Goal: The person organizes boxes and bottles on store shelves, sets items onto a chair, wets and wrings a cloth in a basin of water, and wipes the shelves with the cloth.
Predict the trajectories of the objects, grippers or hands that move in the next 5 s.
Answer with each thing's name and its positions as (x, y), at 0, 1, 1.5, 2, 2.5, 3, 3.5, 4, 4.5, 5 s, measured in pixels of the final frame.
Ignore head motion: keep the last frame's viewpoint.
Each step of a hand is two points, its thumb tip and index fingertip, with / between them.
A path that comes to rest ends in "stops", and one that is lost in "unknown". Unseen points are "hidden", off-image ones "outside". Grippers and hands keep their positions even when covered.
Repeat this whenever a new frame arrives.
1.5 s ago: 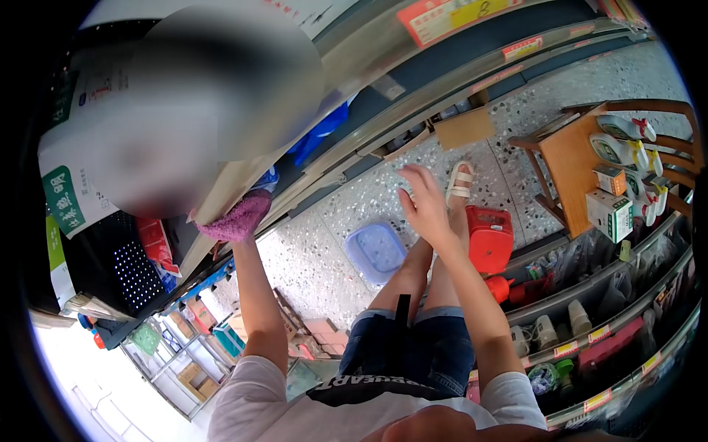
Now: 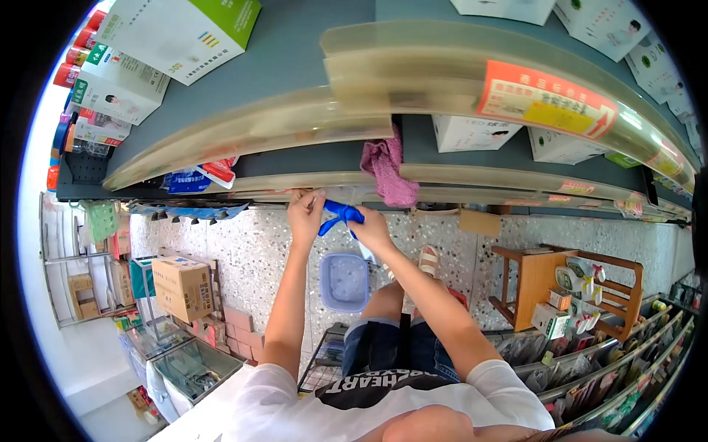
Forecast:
purple cleaning cloth: (388, 171) (388, 171) (388, 171) (388, 171) (382, 174) (350, 213) (423, 320) (533, 271) (516, 249) (466, 229)
clear plastic bag with blue packets: (342, 215) (306, 202) (338, 189) stops
left hand: (321, 195)/(319, 190) (294, 191)/(294, 187) (321, 186)/(320, 181) (343, 220)/(331, 200) (389, 199)/(374, 185) (348, 231)/(338, 232) (414, 305)/(414, 284) (523, 256)/(521, 247) (485, 239)/(484, 231) (449, 221)/(449, 217)
right hand: (349, 222)/(350, 212) (303, 189)/(303, 186) (322, 218)/(322, 203) (492, 257)/(495, 241) (454, 244)/(450, 230) (449, 265)/(447, 253) (464, 280)/(435, 258) (527, 239)/(511, 238) (519, 238)/(514, 235) (470, 218)/(468, 216)

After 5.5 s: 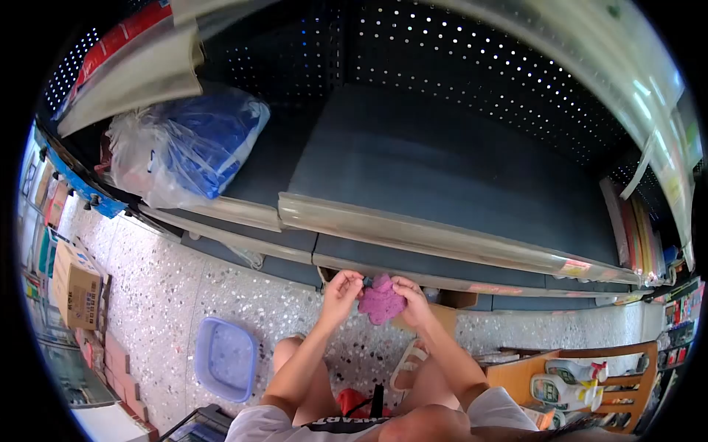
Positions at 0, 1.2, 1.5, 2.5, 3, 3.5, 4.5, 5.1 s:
purple cleaning cloth: (381, 301) (397, 313) (339, 248) (344, 251) (329, 254) (301, 258) (325, 348) (406, 361)
orange plastic-wrapped pack: hidden (286, 214) (286, 214) (277, 208) (273, 205) (238, 206) (226, 202) (226, 202)
left hand: (359, 280)/(360, 277) (322, 311)/(322, 305) (294, 315)/(295, 311) (236, 317)/(238, 307) (233, 319)/(235, 310) (235, 319)/(239, 310) (261, 318)/(267, 306) (380, 352)/(384, 325)
right hand: (392, 286)/(387, 284) (421, 299)/(413, 293) (355, 236)/(352, 226) (333, 223)/(340, 200) (320, 223)/(318, 205) (279, 232)/(279, 205) (329, 321)/(327, 302) (410, 349)/(408, 323)

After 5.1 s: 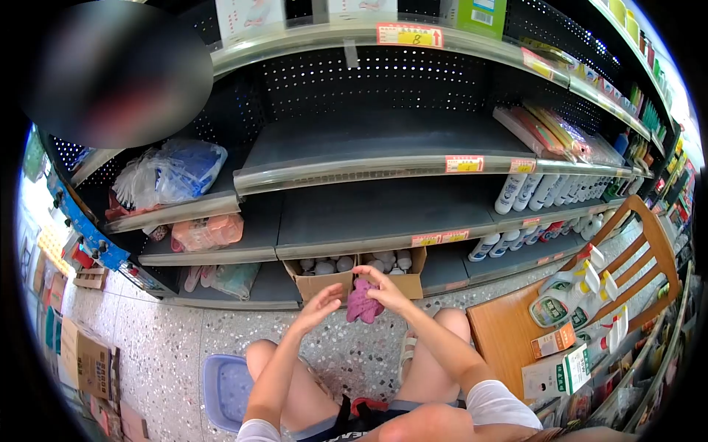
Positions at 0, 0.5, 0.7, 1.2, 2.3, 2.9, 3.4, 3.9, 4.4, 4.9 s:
purple cleaning cloth: (363, 302) (364, 312) (366, 310) (354, 306) (314, 287) (340, 303) (323, 174) (289, 176) (247, 186) (257, 193)
left hand: (339, 301)/(340, 284) (358, 298)/(361, 291) (357, 295)/(358, 292) (355, 301)/(352, 296) (329, 312)/(334, 300) (287, 300)/(283, 285) (279, 249)/(273, 240) stops
right hand: (366, 294)/(354, 269) (361, 302)/(353, 277) (381, 305)/(380, 282) (495, 337)/(502, 326) (317, 297)/(313, 280) (340, 283)/(339, 274) (327, 188)/(318, 166) (289, 182)/(280, 165) (237, 190)/(227, 175) (240, 206)/(232, 191)

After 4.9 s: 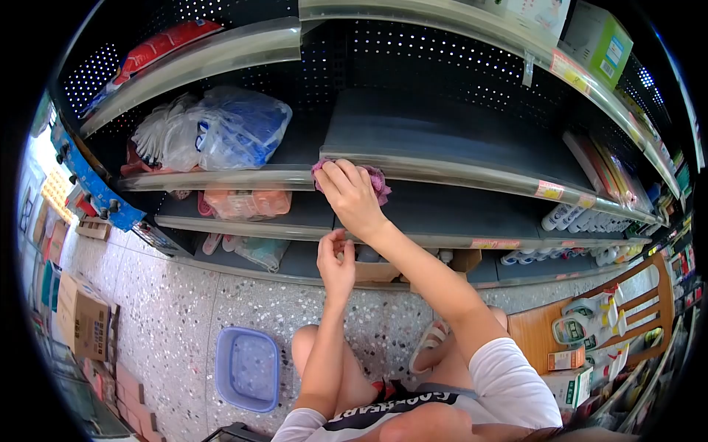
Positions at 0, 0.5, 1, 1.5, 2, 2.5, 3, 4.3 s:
purple cleaning cloth: (354, 179) (413, 188) (414, 187) (348, 184) (373, 183) (460, 194) (512, 196) (489, 186)
left hand: (348, 241)/(343, 232) (357, 243)/(352, 233) (360, 243)/(355, 233) (359, 242)/(354, 232) (367, 241)/(362, 231) (370, 245)/(365, 234) (374, 247)/(370, 237) (384, 249)/(380, 239)
right hand: (327, 190)/(321, 171) (397, 197)/(390, 178) (406, 195)/(402, 178) (329, 193)/(326, 174) (359, 195)/(356, 177) (455, 199)/(454, 184) (509, 205)/(514, 189) (491, 183)/(498, 167)

